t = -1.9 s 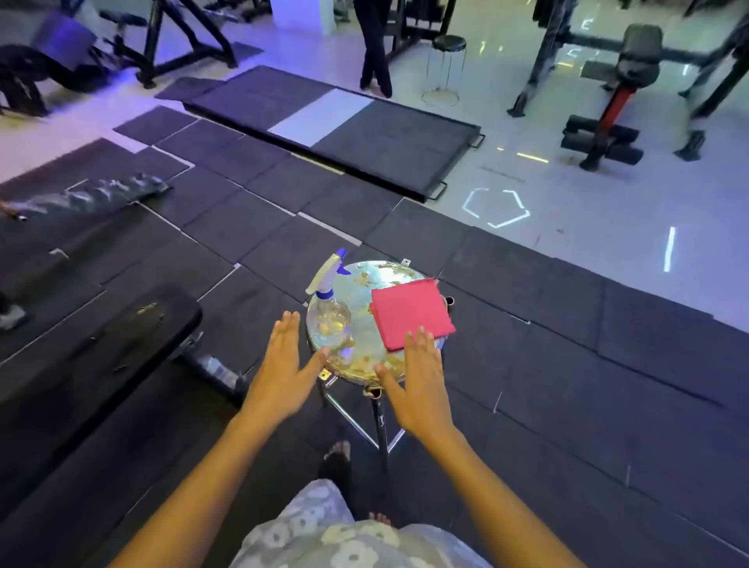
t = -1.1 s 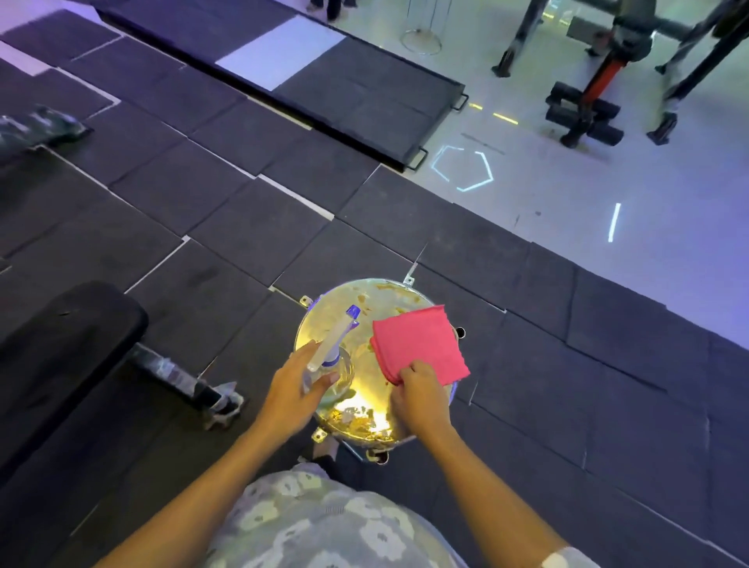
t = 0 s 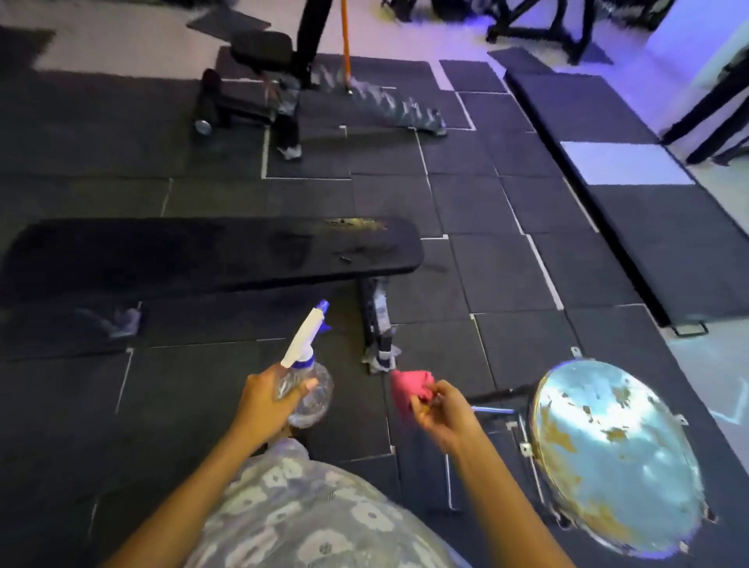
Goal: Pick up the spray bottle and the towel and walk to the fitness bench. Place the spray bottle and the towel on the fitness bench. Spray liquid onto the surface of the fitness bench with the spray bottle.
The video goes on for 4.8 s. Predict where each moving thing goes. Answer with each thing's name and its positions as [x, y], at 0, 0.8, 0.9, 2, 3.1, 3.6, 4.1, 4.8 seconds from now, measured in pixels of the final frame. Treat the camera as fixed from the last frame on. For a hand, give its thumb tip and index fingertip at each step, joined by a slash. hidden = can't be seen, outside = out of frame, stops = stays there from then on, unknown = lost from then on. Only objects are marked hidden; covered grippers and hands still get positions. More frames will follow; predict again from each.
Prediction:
clear spray bottle with white and blue trigger head: [304, 375] [183, 229] [182, 220] [270, 219] [311, 221] [343, 249] [380, 280] [323, 250]
pink towel: [411, 389] [282, 254] [279, 232] [242, 248] stops
left hand: [312, 381]/[299, 366] [190, 234]/[181, 235] [188, 227]/[180, 226] [269, 221]/[268, 221] [276, 243]/[281, 239] [315, 250]/[315, 241] [331, 262]/[334, 254] [293, 258]/[293, 257]
right hand: [427, 394]/[433, 387] [282, 226]/[274, 225] [267, 204]/[266, 212] [283, 220]/[275, 208] [309, 212]/[308, 208] [334, 234]/[333, 238] [371, 265]/[368, 266] [318, 246]/[314, 236]

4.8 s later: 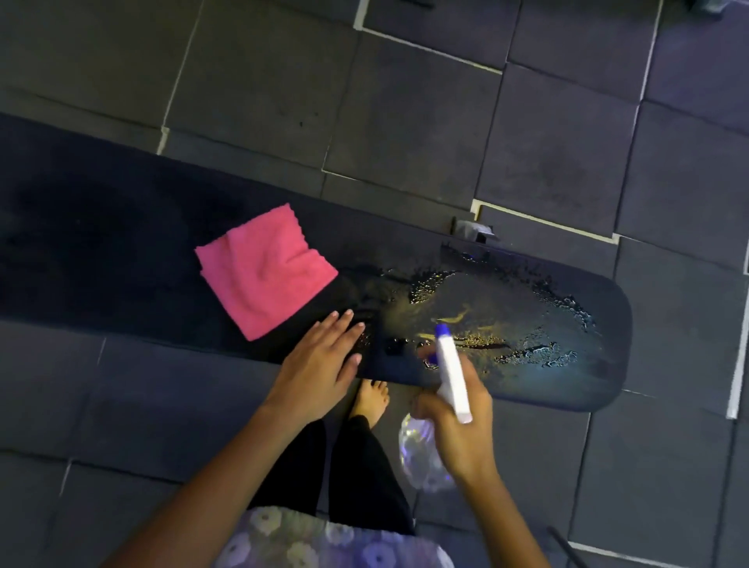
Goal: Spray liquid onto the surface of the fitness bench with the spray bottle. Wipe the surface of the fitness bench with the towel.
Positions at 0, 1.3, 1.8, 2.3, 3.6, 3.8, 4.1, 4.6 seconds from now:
clear spray bottle with white and blue trigger head: [431, 427] [134, 175] [141, 173] stops
pink towel: [264, 271] [264, 271] [272, 271] [265, 270] [343, 271] [344, 269] [391, 260] [400, 259]
left hand: [355, 356]/[358, 329] [204, 299]/[203, 275] [251, 306]/[236, 321] [249, 310]/[246, 322] [266, 281]/[261, 249] [266, 283]/[258, 250] [298, 288]/[292, 253] [314, 289]/[305, 252]
right hand: [422, 406]/[419, 361] [114, 180]/[135, 108] [315, 279]/[332, 269] [305, 275]/[315, 282] [281, 291]/[295, 235] [297, 287]/[298, 236] [368, 266]/[375, 220] [369, 272]/[363, 224]

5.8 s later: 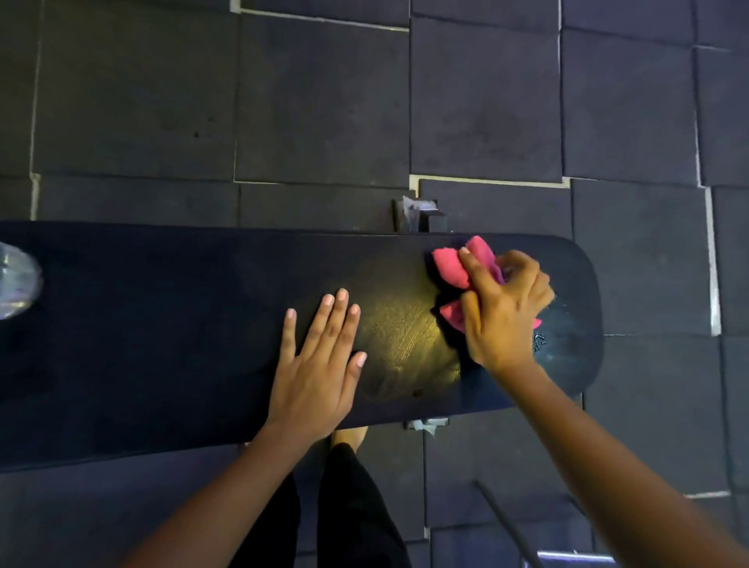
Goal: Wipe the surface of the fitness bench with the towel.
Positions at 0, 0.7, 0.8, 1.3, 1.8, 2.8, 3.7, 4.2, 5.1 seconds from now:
pink towel: [477, 281] [496, 299] [493, 296] [482, 277] [580, 316] [564, 344] [397, 379] [419, 364] [312, 333]
left hand: [358, 353]/[349, 307] [391, 352]/[386, 309] [390, 353]/[385, 308] [394, 355]/[386, 308] [394, 356]/[386, 309] [272, 359]/[265, 313] [221, 373]/[221, 326] [187, 368]/[187, 324] [174, 387]/[178, 333]
right hand: [471, 283]/[470, 246] [451, 339]/[460, 275] [448, 324]/[451, 266] [450, 280]/[456, 237] [574, 313]/[601, 286] [576, 344]/[597, 313] [419, 361]/[402, 327] [389, 346]/[414, 313] [274, 308]/[308, 268]

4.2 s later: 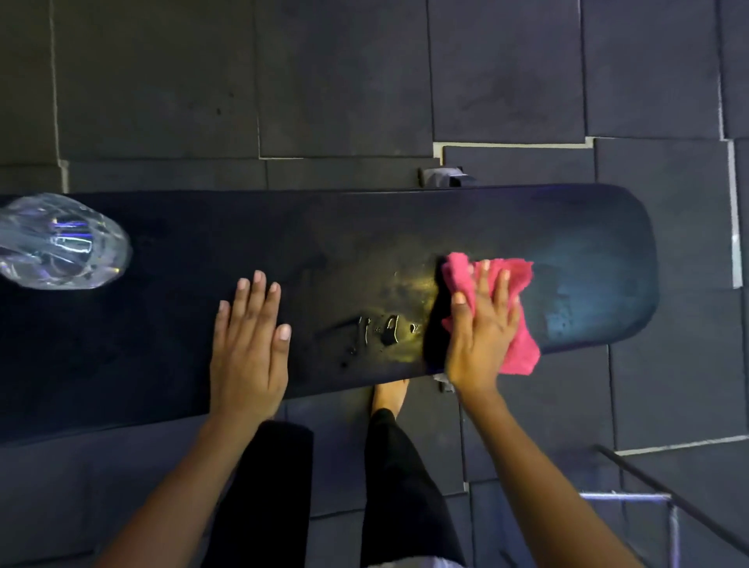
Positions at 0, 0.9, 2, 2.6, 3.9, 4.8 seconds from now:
pink towel: [491, 310] [388, 287] [373, 351] [365, 327] [336, 261] [268, 276]
left hand: [280, 323]/[270, 284] [266, 343]/[263, 293] [262, 346]/[261, 296] [252, 342]/[249, 294] [254, 340]/[254, 296] [201, 328]/[200, 287]
right hand: [464, 295]/[480, 264] [351, 265]/[382, 225] [336, 361]/[358, 334] [316, 350]/[337, 292] [280, 223]/[367, 198] [229, 289]/[254, 228]

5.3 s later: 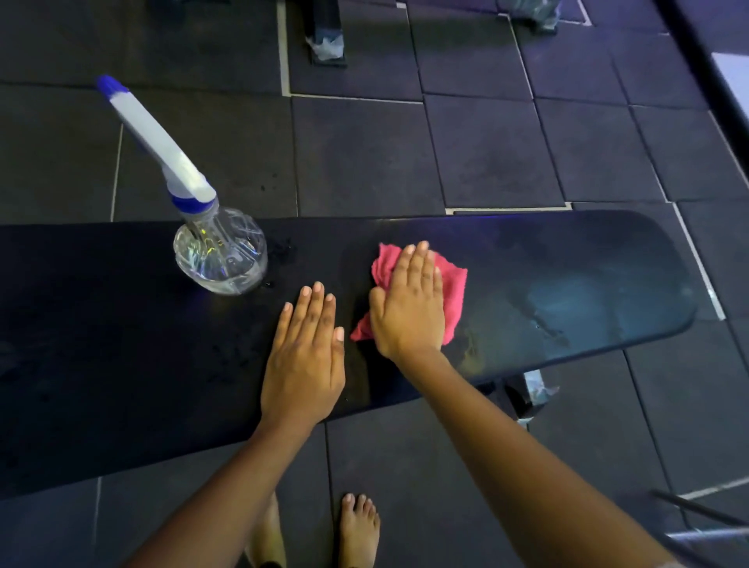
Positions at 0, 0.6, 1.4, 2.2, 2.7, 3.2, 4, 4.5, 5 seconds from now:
pink towel: [412, 293] [403, 335] [354, 267] [332, 250] [339, 373] [334, 252] [358, 388] [341, 297] [350, 301]
left hand: [337, 330]/[325, 298] [335, 330]/[327, 299] [286, 358]/[286, 323] [278, 358]/[280, 325] [267, 355]/[254, 313] [266, 358]/[267, 324] [266, 357]/[268, 327] [269, 358]/[268, 328] [245, 365]/[258, 345]
right hand: [379, 283]/[413, 248] [372, 336]/[398, 301] [322, 264]/[363, 222] [327, 228]/[334, 195] [320, 404]/[292, 363] [343, 237]/[341, 205] [385, 372]/[350, 357] [306, 331]/[334, 274] [197, 271]/[259, 189]

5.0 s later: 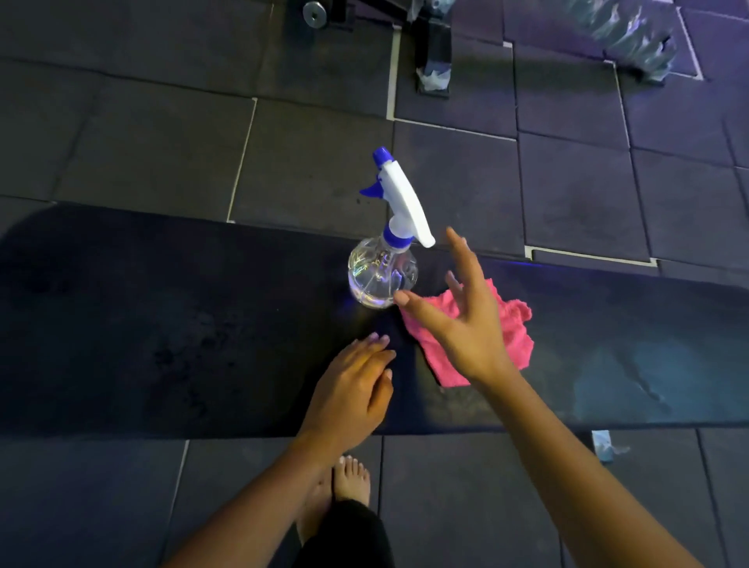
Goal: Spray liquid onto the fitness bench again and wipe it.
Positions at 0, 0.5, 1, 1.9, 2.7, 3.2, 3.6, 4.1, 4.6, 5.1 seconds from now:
clear spray bottle with white and blue trigger head: [390, 253] [391, 266] [414, 408] [156, 460] [327, 506] [399, 518] [508, 435] [616, 353] [628, 356] [628, 356]
pink towel: [470, 333] [470, 333] [470, 333] [470, 333] [470, 333] [470, 333] [470, 333] [470, 333] [470, 326] [434, 348]
left hand: [386, 371]/[391, 355] [343, 362]/[338, 319] [333, 360]/[335, 323] [35, 368]/[34, 328] [253, 407]/[260, 370] [354, 427]/[357, 388] [424, 395]/[423, 360] [458, 377]/[439, 371] [447, 357]/[451, 344] [380, 360]/[367, 345]
right hand: [396, 294]/[442, 232] [375, 244]/[372, 178] [382, 354]/[381, 349] [75, 387]/[85, 369] [289, 421]/[288, 397] [370, 443]/[381, 430] unknown

